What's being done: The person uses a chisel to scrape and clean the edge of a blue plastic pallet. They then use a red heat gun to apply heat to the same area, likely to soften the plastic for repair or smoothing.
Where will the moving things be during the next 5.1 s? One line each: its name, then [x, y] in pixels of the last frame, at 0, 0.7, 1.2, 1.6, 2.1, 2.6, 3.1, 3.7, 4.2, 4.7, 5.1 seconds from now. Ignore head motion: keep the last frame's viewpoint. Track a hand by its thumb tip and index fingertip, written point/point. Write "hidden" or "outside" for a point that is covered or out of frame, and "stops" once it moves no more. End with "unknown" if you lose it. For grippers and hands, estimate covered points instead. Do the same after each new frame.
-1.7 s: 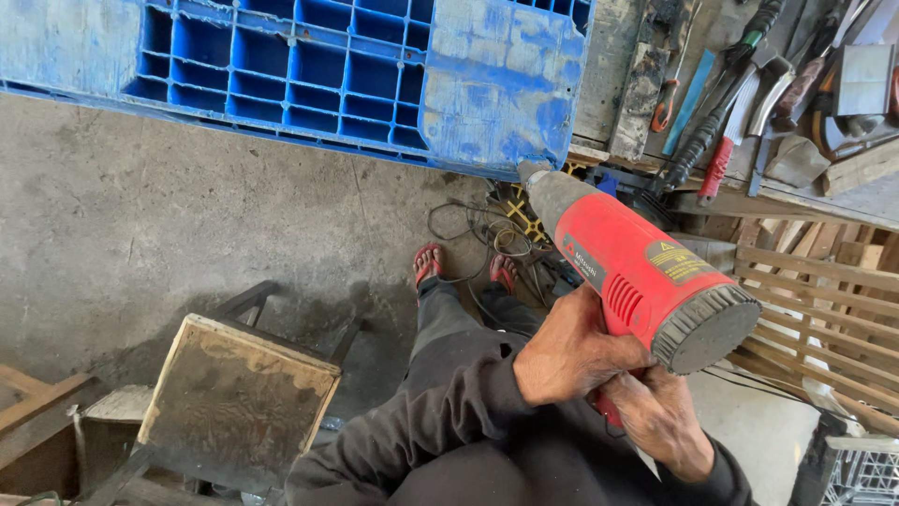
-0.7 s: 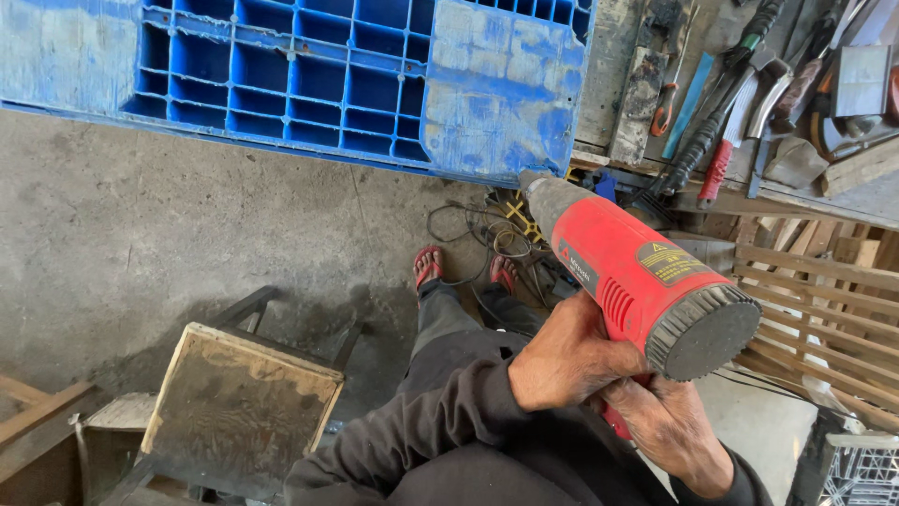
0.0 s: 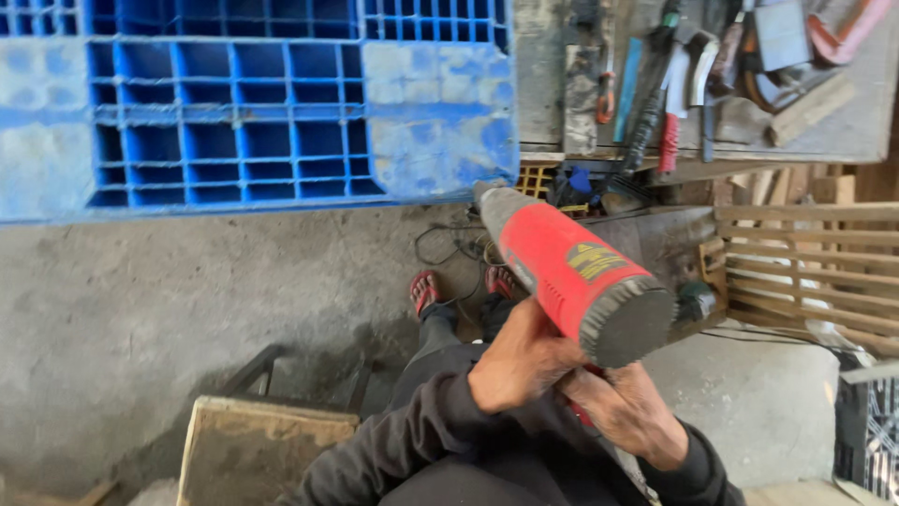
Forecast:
red heat gun: [567, 270] [580, 259] [593, 245] [593, 246] [590, 248] [604, 258] [613, 265] [605, 248] [612, 225] [636, 223] [655, 219]
left hand: [599, 349]/[609, 308] [620, 334]/[623, 288] [631, 320]/[635, 293] [631, 324]/[633, 292] [630, 323]/[629, 291] [640, 330]/[640, 295] [644, 343]/[639, 314] [638, 325]/[633, 283] [658, 293]/[655, 253] [676, 298]/[672, 272] [691, 292]/[688, 277]
right hand: [565, 374]/[559, 347] [585, 355]/[572, 333] [601, 340]/[592, 330] [601, 340]/[589, 324] [595, 343]/[586, 337] [605, 344]/[597, 329] [610, 358]/[605, 338] [602, 340]/[600, 334] [623, 326]/[611, 318] [641, 328]/[629, 315] [663, 327]/[643, 298]

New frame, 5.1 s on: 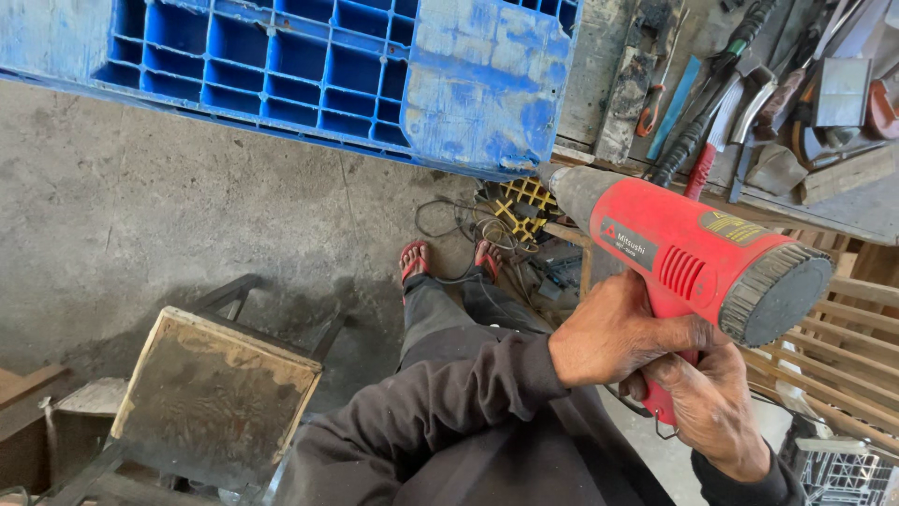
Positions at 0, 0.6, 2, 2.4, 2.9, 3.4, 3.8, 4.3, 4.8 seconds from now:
red heat gun: [684, 249] [668, 239] [680, 190] [679, 186] [671, 185] [653, 182] [639, 168] [576, 215] [493, 284]
left hand: [704, 330]/[701, 315] [697, 320]/[695, 292] [737, 264]/[717, 221] [736, 262]/[726, 220] [722, 265]/[714, 222] [704, 260]/[701, 224] [680, 250]/[684, 231] [589, 301]/[589, 254] [544, 349]/[538, 311]
right hand: [661, 358]/[645, 325] [645, 342]/[631, 324] [684, 292]/[667, 259] [686, 293]/[668, 259] [677, 295]/[661, 260] [657, 292]/[646, 252] [654, 285]/[636, 249] [577, 318]/[577, 271] [501, 385]/[509, 334]

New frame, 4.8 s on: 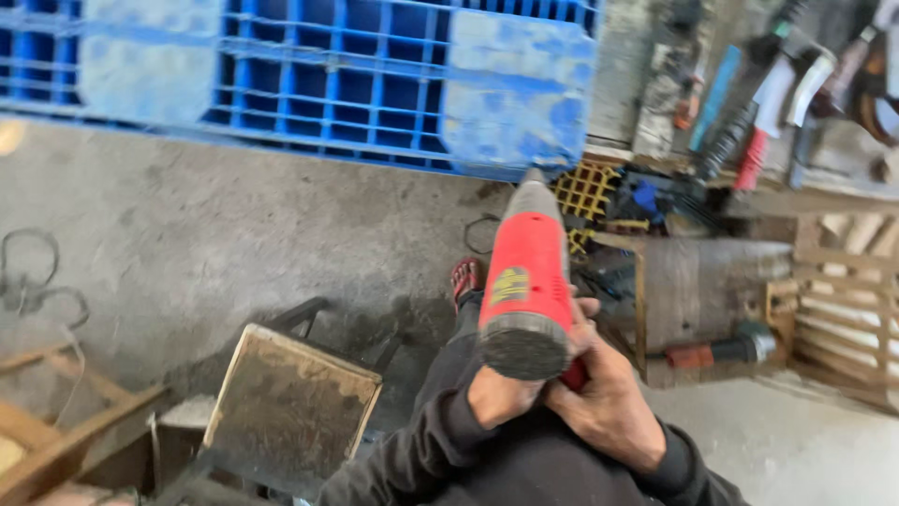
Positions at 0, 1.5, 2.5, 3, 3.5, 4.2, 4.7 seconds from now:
red heat gun: [531, 278] [534, 281] [560, 281] [612, 259] [717, 204] [702, 194] [682, 214]
left hand: [584, 337]/[578, 302] [598, 341]/[585, 294] [631, 335]/[606, 286] [686, 327]/[670, 283] [763, 266]/[726, 229] [749, 262]/[718, 227] [689, 288]/[673, 265]
right hand: [546, 378]/[550, 327] [556, 386]/[576, 303] [594, 381]/[599, 288] [644, 357]/[635, 300] [722, 304]/[700, 281] [718, 303]/[696, 287] [673, 333]/[664, 301]

